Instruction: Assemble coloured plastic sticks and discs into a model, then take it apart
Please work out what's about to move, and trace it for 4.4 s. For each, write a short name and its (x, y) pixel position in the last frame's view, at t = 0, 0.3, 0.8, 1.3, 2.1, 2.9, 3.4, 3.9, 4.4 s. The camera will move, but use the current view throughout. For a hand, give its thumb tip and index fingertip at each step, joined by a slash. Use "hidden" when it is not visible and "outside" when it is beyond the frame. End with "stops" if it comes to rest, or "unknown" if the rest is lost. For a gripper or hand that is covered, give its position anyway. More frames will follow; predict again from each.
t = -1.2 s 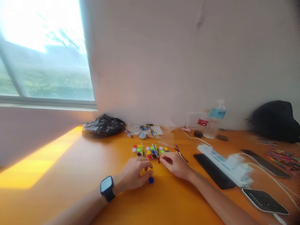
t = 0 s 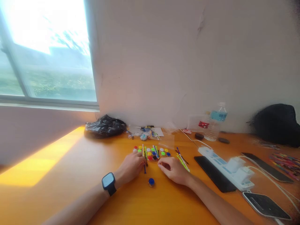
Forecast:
dark purple plastic stick: (145, 167) (147, 165) (153, 163) (155, 166) (148, 179) (148, 178) (149, 175) stops
left hand: (143, 163)/(145, 167) (144, 160)/(145, 163) (148, 160)/(149, 164) (152, 167)/(157, 167) (155, 182)/(153, 183) (154, 183)/(151, 182) (154, 180)/(153, 180) stops
right hand: (160, 165)/(160, 170) (160, 165)/(160, 170) (158, 163)/(152, 163) (158, 163)/(157, 170) (154, 176)/(161, 180) (154, 178)/(160, 181) (155, 178)/(161, 180) (155, 177)/(160, 179) (155, 176)/(157, 179)

